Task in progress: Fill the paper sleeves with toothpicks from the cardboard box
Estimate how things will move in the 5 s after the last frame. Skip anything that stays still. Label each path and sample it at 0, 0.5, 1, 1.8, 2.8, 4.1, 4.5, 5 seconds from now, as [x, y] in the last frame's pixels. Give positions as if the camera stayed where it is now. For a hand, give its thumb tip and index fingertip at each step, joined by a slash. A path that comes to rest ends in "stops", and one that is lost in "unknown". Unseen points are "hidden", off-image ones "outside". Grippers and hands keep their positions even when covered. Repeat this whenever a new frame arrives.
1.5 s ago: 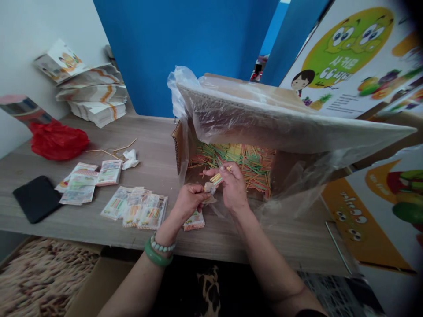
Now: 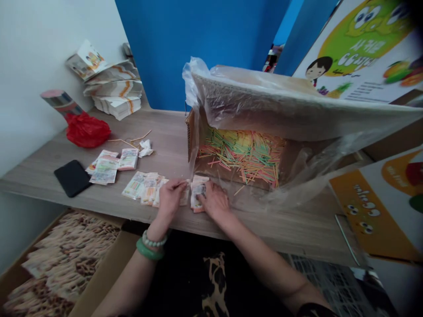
printed paper sleeve: [183, 194] [170, 192] [169, 196] stops
printed paper sleeve: [199, 191] [201, 191] [216, 184] [214, 184] [221, 167] [197, 176] [200, 178] [209, 181]
left hand: [187, 183]/[189, 183] [192, 184]/[190, 180] [218, 181]/[215, 181] [218, 182]/[216, 178] [220, 171]/[225, 167] [201, 175]/[199, 171] [204, 177]/[202, 173] [213, 176]/[210, 175]
right hand: [201, 194]/[206, 188] [208, 191]/[207, 181] [259, 174]/[253, 165] [259, 165]/[254, 163] [220, 169]/[215, 159] [215, 161]/[211, 161] [227, 157]/[227, 156] [226, 164]/[225, 161]

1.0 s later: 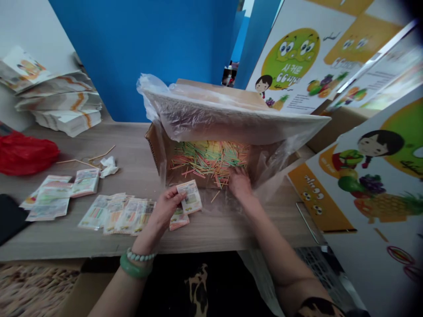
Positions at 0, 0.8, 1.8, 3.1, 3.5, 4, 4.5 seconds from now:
printed paper sleeve: [190, 196] [188, 197] [194, 177] [169, 190] [173, 193] [182, 194] [176, 199]
left hand: [189, 193]/[188, 193] [190, 194]/[188, 189] [194, 182]/[198, 176] [172, 189]/[170, 186] [176, 191]/[174, 187] [185, 189]/[183, 188] [178, 194]/[177, 196]
right hand: [231, 178]/[225, 170] [230, 170]/[226, 168] [193, 179]/[187, 170] [189, 171]/[185, 172] [199, 166]/[199, 165] [198, 173]/[198, 171] [197, 170]/[197, 169]

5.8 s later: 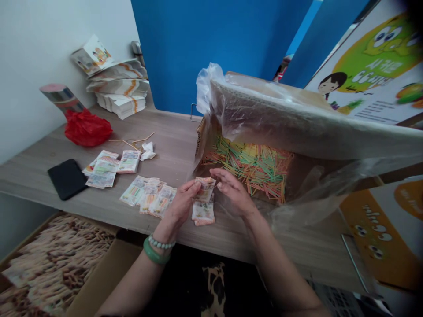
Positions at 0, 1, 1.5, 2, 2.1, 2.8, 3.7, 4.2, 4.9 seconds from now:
printed paper sleeve: [205, 188] [180, 201] [173, 207] stops
printed paper sleeve: [203, 210] [202, 203] [223, 200] [245, 212] [244, 211] [211, 188] [220, 189] stops
bunch of colored toothpicks: hidden hidden hidden hidden hidden [233, 171] [237, 166] [240, 165] [232, 170]
left hand: [203, 184]/[207, 184] [177, 198]/[179, 192] [222, 202]/[213, 205] [240, 213]/[234, 216] [239, 212]/[233, 214] [213, 192]/[214, 183] [219, 185]/[219, 191] unknown
right hand: [215, 185]/[211, 174] [214, 203]/[213, 194] [235, 192]/[231, 187] [257, 179]/[251, 175] [258, 178]/[252, 174] [228, 173]/[227, 169] [239, 162]/[236, 164] [246, 155]/[243, 157] [239, 159]/[236, 162]

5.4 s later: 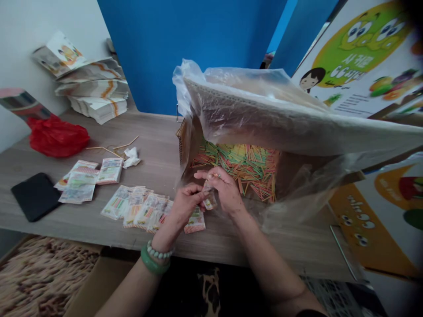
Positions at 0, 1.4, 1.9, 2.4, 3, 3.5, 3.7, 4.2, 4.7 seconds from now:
printed paper sleeve: [208, 195] [166, 208] [157, 213] stops
bunch of colored toothpicks: hidden hidden hidden hidden hidden hidden hidden [224, 161] [215, 159]
left hand: [211, 191]/[208, 197] [160, 205]/[160, 205] [200, 205]/[202, 205] [211, 184]/[210, 183] [210, 175]/[213, 175] [210, 175]/[214, 173] unknown
right hand: [209, 174]/[208, 179] [202, 222]/[201, 220] [241, 206]/[234, 206] [243, 187]/[237, 183] [225, 172]/[216, 170] [214, 172]/[220, 168] [220, 172]/[219, 170] [229, 166]/[227, 163] [214, 163]/[211, 163]

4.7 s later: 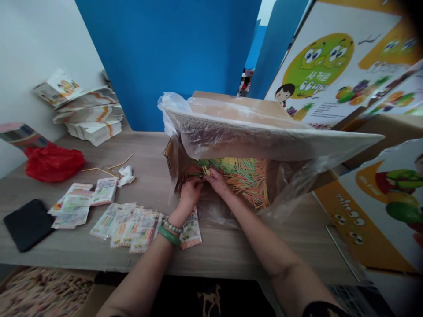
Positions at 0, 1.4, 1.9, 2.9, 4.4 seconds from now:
printed paper sleeve: [190, 228] [190, 228] [191, 224] [200, 206] [194, 203]
bunch of colored toothpicks: [206, 171] [210, 179] [216, 176] [203, 191] hidden
left hand: [201, 185]/[204, 182] [187, 222]/[179, 220] [181, 217]/[183, 220] [203, 203]/[202, 206] [202, 200]/[201, 209]
right hand: [206, 175]/[203, 176] [211, 181]/[206, 175] [214, 177]/[210, 173] [205, 185]/[203, 189] [197, 189]/[192, 193]

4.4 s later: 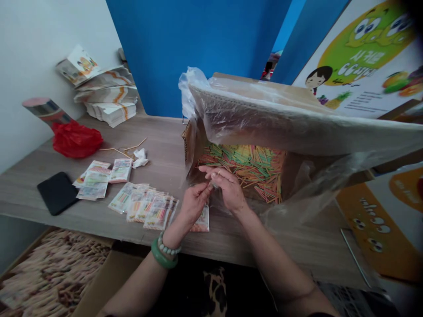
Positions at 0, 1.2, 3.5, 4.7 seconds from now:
printed paper sleeve: [208, 188] [152, 207] hidden hidden
printed paper sleeve: [201, 217] [200, 206] [254, 229] [223, 176]
left hand: [214, 187]/[213, 196] [155, 200]/[147, 190] [248, 231]/[244, 234] [227, 178]/[228, 172]
right hand: [211, 175]/[205, 179] [205, 210]/[207, 201] [262, 185]/[263, 184] [235, 176]/[230, 174]

